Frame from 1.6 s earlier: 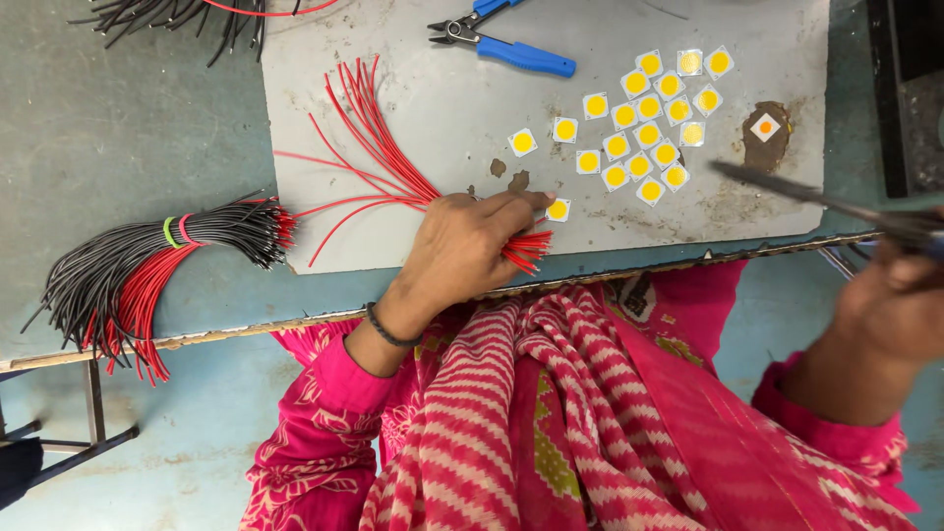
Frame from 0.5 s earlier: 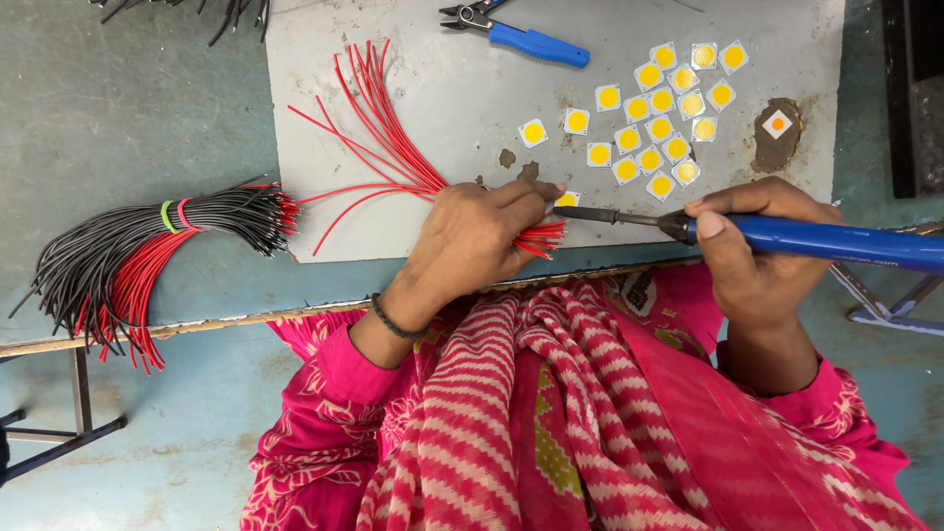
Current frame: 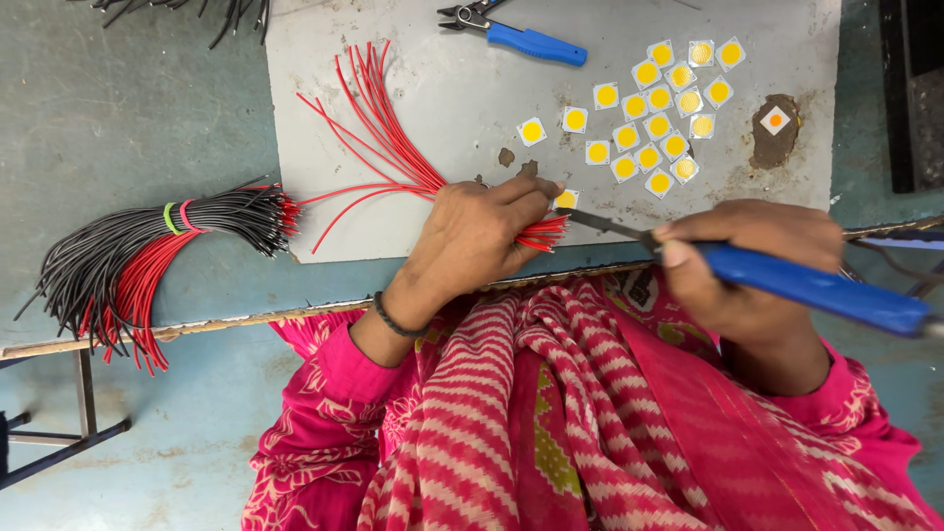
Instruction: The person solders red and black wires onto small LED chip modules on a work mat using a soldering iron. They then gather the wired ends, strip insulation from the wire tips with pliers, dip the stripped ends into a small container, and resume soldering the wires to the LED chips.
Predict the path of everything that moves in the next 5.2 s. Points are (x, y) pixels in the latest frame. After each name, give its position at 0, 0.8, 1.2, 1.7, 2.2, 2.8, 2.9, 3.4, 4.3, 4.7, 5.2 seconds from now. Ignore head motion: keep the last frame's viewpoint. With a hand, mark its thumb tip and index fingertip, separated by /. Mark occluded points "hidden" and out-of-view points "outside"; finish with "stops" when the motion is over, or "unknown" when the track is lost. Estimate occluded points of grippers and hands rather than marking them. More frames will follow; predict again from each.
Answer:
blue soldering iron: (730, 264) outside outside outside outside outside outside outside (943, 291) stops
left hand: (549, 230)/(544, 207) (532, 242)/(535, 214) (527, 239)/(532, 217) (529, 238)/(531, 216) (531, 238)/(526, 220) (530, 237)/(531, 215) (531, 236)/(533, 214) (532, 236)/(535, 213) (526, 241)/(523, 223) stops
right hand: (678, 237)/(685, 235) outside outside outside outside outside outside outside (910, 256)/(917, 259) (908, 270)/(920, 268) (904, 258)/(914, 260)

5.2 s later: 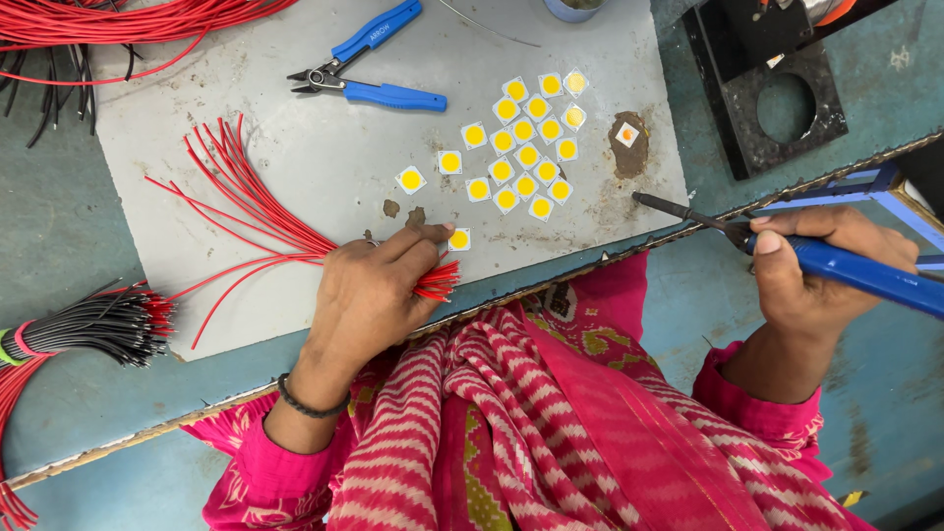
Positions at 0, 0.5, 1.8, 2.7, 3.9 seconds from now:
blue soldering iron: (797, 252) (811, 214) (501, 145) (495, 199) (628, 212)
bunch of short red wires: (308, 242) (308, 242) (246, 246) (305, 242) (312, 241)
yellow square LED chip: (459, 239) (459, 239) (318, 111) hidden hidden
yellow square LED chip: (410, 180) (410, 180) (410, 180) (459, 234) (456, 242)
left hand: (437, 274)/(429, 260) (436, 275)/(431, 256) (362, 188)/(355, 189) (429, 273)/(432, 245) (444, 279)/(436, 255)
right hand: (761, 226)/(771, 225) (808, 197)/(798, 209) (492, 183)/(488, 143) (476, 244)/(481, 207) (638, 224)/(638, 181)

